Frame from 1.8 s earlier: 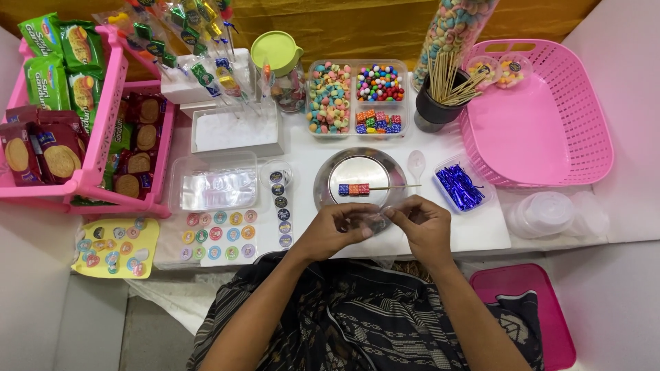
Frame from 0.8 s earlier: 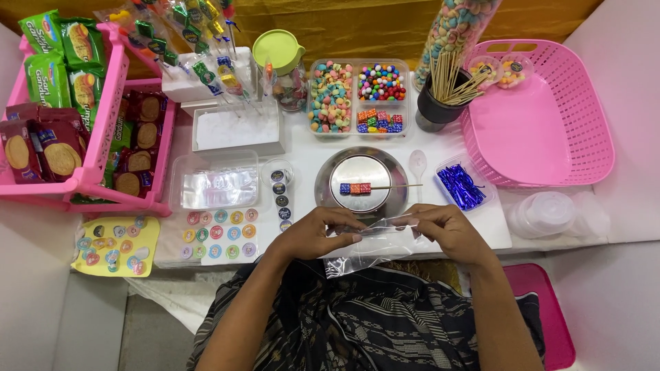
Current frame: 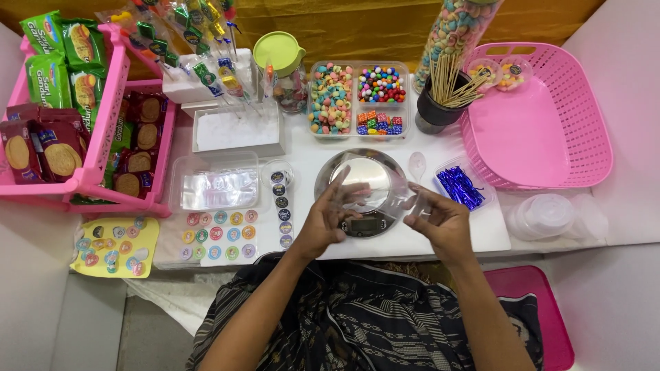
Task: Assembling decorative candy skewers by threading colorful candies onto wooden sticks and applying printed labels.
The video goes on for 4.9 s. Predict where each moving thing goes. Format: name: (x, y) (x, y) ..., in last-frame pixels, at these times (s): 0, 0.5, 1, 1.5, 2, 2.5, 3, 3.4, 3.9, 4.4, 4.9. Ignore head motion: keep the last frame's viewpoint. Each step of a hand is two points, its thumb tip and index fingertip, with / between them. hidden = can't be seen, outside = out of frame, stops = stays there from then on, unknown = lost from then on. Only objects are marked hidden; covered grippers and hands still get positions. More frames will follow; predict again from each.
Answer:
clear plastic bag: (375, 198) (350, 217) (359, 206) (345, 216) (338, 214) (337, 212) (340, 205) (312, 198) stops
left hand: (346, 244)/(348, 166) (339, 193)/(345, 193) (343, 190)/(351, 185) (321, 191)/(339, 180) (311, 187)/(329, 183) (319, 185)/(326, 179) (341, 191)/(339, 182) (315, 180)/(308, 171) (306, 175)/(297, 169) (302, 177)/(290, 171) (309, 176)/(295, 168)
right hand: (403, 218)/(410, 187) (358, 235)/(358, 219) (362, 224)/(375, 191) (346, 236)/(352, 205) (352, 229)/(346, 219) (348, 229)/(348, 219) (346, 229)/(351, 207) (363, 208)/(363, 196) (366, 200)/(371, 188) (364, 204)/(369, 194) (362, 207)/(367, 195)

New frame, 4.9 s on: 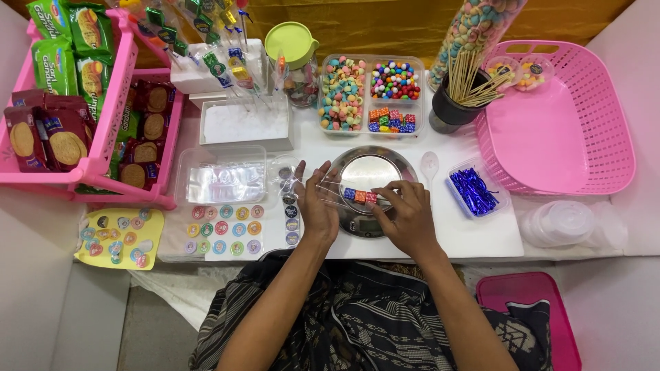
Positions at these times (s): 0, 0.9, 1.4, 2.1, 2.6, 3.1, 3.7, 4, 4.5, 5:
wooden skewer with dice candies: (369, 198) (370, 195) (370, 195) (366, 197) (366, 189) (365, 189) (367, 189) (368, 190) (345, 177) (352, 188)
clear plastic bag: (316, 190) (345, 185) (353, 188) (357, 189) (363, 188) (365, 189) (366, 189) (367, 189) (346, 185) (351, 191)
left hand: (314, 171)/(301, 163) (349, 178)/(339, 156) (357, 184)/(359, 160) (358, 180)/(356, 159) (366, 187)/(368, 163) (371, 190)/(378, 168) (375, 192)/(388, 180) (382, 194)/(391, 188) (349, 174)/(362, 172) (359, 183)/(368, 177)
right hand: (369, 204)/(374, 192) (376, 207)/(389, 187) (377, 205)/(388, 186) (376, 205)/(378, 201) (376, 205)/(380, 203) (381, 207)/(385, 205) (379, 202)/(384, 202) (382, 204)/(383, 203) (385, 202)/(381, 198) (363, 211)/(369, 210)

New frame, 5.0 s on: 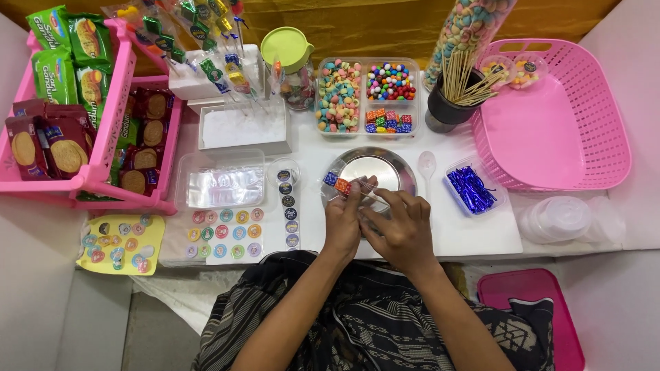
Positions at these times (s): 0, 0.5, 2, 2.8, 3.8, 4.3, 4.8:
wooden skewer with dice candies: (349, 190) (360, 193) (369, 191) (373, 192) (337, 177) stops
clear plastic bag: (348, 193) (357, 193) (366, 187) (370, 189) (352, 186) stops
left hand: (355, 185)/(364, 179) (370, 192)/(376, 191) (378, 203)/(381, 187) (379, 202)/(381, 202) (343, 180)/(353, 180) (347, 182)/(356, 180) (348, 183)/(357, 182)
right hand: (360, 212)/(365, 212) (373, 203)/(385, 184) (380, 202)/(382, 198) (382, 200)/(381, 204) (391, 209)/(390, 207) (382, 206)/(383, 203) (391, 199)/(386, 194)

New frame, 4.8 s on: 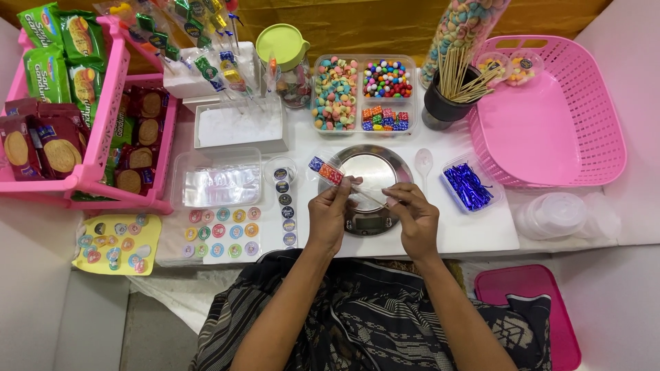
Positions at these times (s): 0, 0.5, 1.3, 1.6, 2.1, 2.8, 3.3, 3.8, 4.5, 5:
wooden skewer with dice candies: (336, 177) (339, 179) (340, 180) (340, 180) (341, 181) (335, 182) (345, 188) (349, 189) (354, 190) (347, 186)
left hand: (345, 181)/(354, 180) (348, 184)/(355, 183) (351, 185)/(358, 185) (351, 182)/(359, 180) (353, 184)/(361, 179) (348, 185)/(358, 177) (361, 191)/(373, 190) (366, 194)/(378, 196) (369, 194)/(381, 197) (361, 191)/(374, 191)
right hand: (389, 197)/(383, 193) (379, 198)/(384, 192) (379, 205)/(381, 196) (380, 202)/(382, 189) (376, 201)/(375, 191) (372, 206)/(375, 194) (375, 207)/(370, 203) (374, 210)/(376, 202) (376, 203)/(381, 194) (383, 200)/(377, 203)

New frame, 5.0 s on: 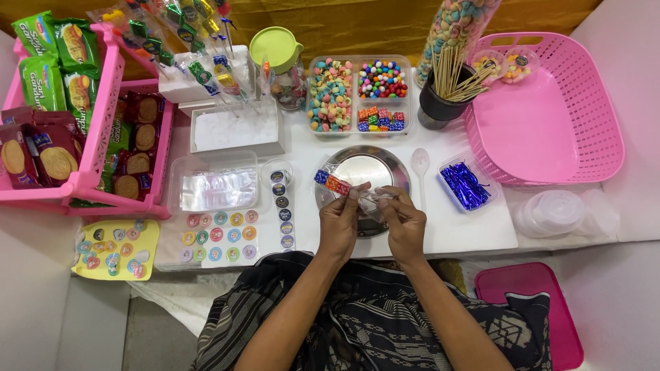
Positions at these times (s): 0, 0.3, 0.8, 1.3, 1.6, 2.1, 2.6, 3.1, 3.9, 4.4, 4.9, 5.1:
wooden skewer with dice candies: (343, 189) (342, 186) (347, 187) (340, 185) (333, 183) (341, 180) (342, 183) (342, 183) (343, 182) (360, 186) (370, 191) (370, 190)
clear plastic bag: (348, 191) (346, 189) (349, 189) (342, 186) (337, 186) (341, 181) (342, 183) (342, 184) (343, 183) (360, 186) (370, 189) (370, 189)
blue metallic twist tie: hidden hidden hidden hidden hidden hidden hidden (459, 187) (459, 184) (371, 192) (364, 196) (364, 196)
left hand: (358, 193)/(370, 193) (355, 190)/(367, 186) (359, 191)/(369, 188) (352, 189)/(363, 184) (344, 186)/(355, 181) (349, 187)/(358, 189) (351, 188)/(359, 188) (351, 188)/(360, 188) (350, 187)/(357, 189) (365, 194)/(371, 201) (373, 204)/(376, 211) (370, 202)/(376, 210)
right hand: (380, 201)/(374, 204) (381, 200)/(374, 196) (365, 202)/(371, 192) (359, 206)/(362, 204) (365, 204)/(365, 198) (404, 202)/(403, 195) (456, 193)/(461, 193) (464, 194)/(463, 191) (465, 192)/(463, 179) (384, 199)/(378, 194) stops

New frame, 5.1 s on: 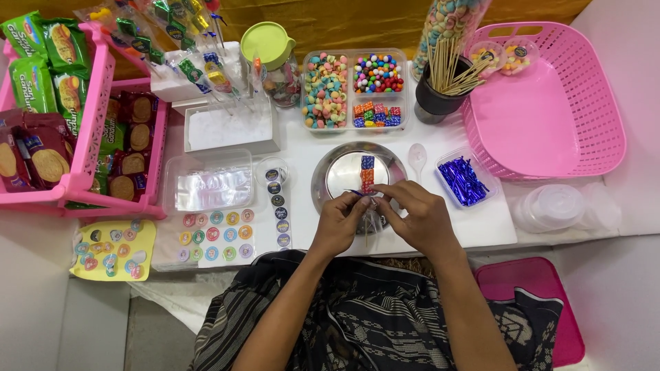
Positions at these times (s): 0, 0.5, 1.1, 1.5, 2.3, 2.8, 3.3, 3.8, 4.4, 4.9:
blue metallic twist tie: (361, 193) (368, 196) (371, 201) (363, 191) (364, 199) (367, 194) (364, 191) (364, 193) stops
left hand: (368, 199)/(374, 207) (365, 197)/(374, 207) (366, 202)/(371, 209) (359, 195)/(366, 205) (369, 203)/(362, 193) (365, 196)/(367, 195) (364, 194)/(367, 192) (364, 194)/(362, 191) stops
right hand: (378, 198)/(374, 188) (385, 194)/(385, 180) (375, 192)/(390, 181) (373, 191)/(371, 193) (371, 197)/(367, 205) (370, 198)/(369, 200) (369, 196)/(368, 202) (368, 197)/(370, 199) stops

